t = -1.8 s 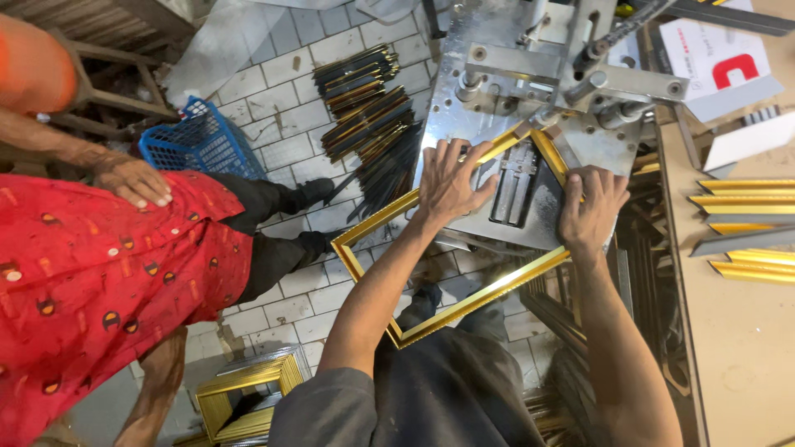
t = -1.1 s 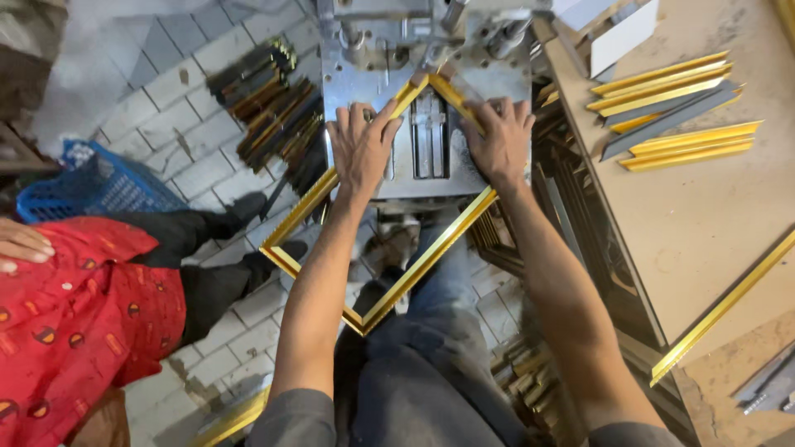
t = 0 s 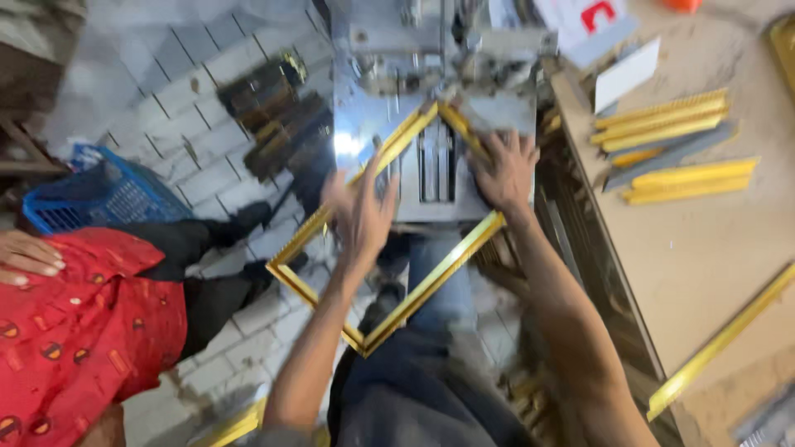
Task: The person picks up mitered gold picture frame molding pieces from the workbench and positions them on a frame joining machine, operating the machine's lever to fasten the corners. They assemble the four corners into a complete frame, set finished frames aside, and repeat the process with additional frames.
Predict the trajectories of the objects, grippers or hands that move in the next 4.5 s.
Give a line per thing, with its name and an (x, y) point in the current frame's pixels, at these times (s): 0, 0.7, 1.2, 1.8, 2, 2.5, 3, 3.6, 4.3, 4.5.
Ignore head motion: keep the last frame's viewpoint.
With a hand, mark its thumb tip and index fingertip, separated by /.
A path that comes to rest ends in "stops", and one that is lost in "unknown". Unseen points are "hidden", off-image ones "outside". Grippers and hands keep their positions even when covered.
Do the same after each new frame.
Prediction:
gold rectangular picture frame: (391, 227) (220, 290) (380, 236) (399, 215) (398, 204) (403, 204) (398, 209) (423, 270) outside outside
left hand: (392, 186)/(371, 159) outside/(63, 367) (451, 144)/(429, 152) (401, 151)/(394, 133) (408, 146)/(397, 127) (410, 150)/(384, 120) (407, 143)/(387, 115) (336, 251)/(304, 240) (397, 176)/(388, 166) (393, 180)/(386, 170)
right hand: (468, 164)/(477, 136) (467, 167)/(474, 138) (464, 178)/(471, 139) (465, 156)/(468, 139) (464, 145)/(468, 130) (466, 154)/(470, 142) (462, 159)/(467, 144) (433, 317)/(426, 300) outside (706, 156)/(739, 131)

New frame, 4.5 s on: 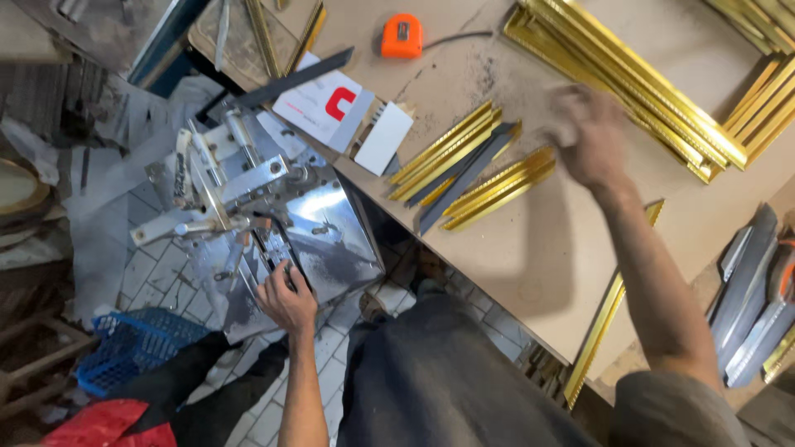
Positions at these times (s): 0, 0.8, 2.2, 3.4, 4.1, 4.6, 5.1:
long gold molding piece: (610, 308) (610, 308) (364, 251) (357, 250) (347, 255) (362, 251) (524, 228)
short gold molding piece: (502, 199) (449, 266) (272, 242) (278, 235) (282, 241) (281, 232) (440, 171)
left hand: (294, 270)/(285, 264) (423, 262)/(419, 255) (281, 252)/(269, 237) (287, 245)/(273, 232) (287, 255)/(278, 239) (284, 250)/(270, 237) (274, 390)/(258, 384)
right hand: (543, 137)/(554, 106) (502, 262)/(500, 240) (355, 239)/(345, 227) (338, 221)/(333, 210) (333, 230)/(325, 219) (340, 229)/(331, 209) (559, 311)/(565, 286)

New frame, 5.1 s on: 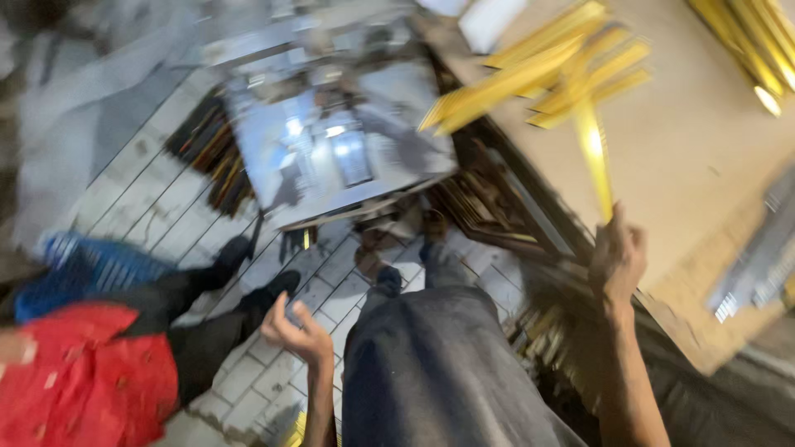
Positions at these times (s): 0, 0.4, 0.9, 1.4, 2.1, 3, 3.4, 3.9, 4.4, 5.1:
long gold molding piece: (593, 143) (691, 128) (694, 152) stops
short gold molding piece: (499, 89) (638, 44) (611, 42) (611, 42) hidden hidden hidden hidden hidden hidden
left hand: (298, 302)/(280, 294) (375, 247)/(357, 224) (369, 306)/(359, 293) (376, 284)/(366, 273) (370, 307)/(363, 300) (334, 330)/(327, 324) (371, 351)/(363, 348) (452, 374)/(447, 370) (461, 380)/(449, 380) (441, 428)/(432, 424)
right hand: (600, 238)/(614, 210) (626, 203)/(646, 181) (529, 175)/(534, 158) (534, 178)/(540, 162) (566, 163)/(567, 155) (510, 289)/(514, 292) (475, 220)/(472, 221) (456, 201)/(456, 205) (454, 234)/(453, 235) (485, 301)/(470, 294)

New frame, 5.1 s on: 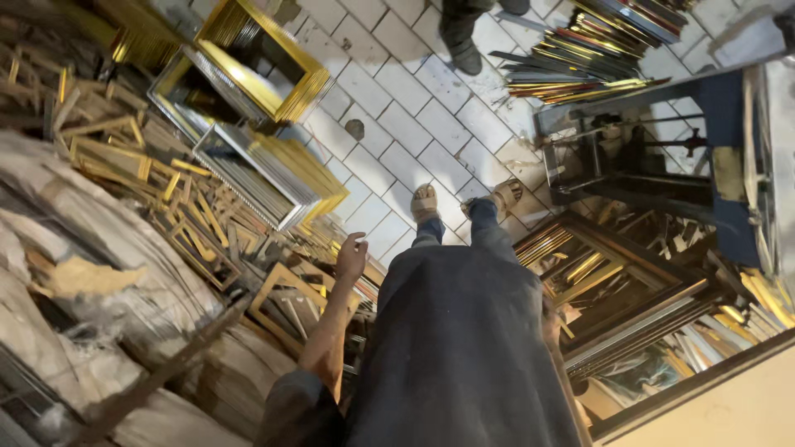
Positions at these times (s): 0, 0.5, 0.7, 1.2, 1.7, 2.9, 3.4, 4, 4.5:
left hand: (372, 234)/(370, 225) (548, 137)/(540, 106) (598, 115)/(588, 84) (628, 54)/(612, 37) (685, 4)/outside outside outside outside outside
right hand: (536, 283)/(537, 267) (589, 259)/(582, 254) (675, 226)/(666, 217) (754, 145)/(749, 147) (746, 167)/(749, 167) (737, 174)/(744, 174) (741, 170)/(745, 170) (736, 174)/(742, 173) (741, 168)/(747, 168)

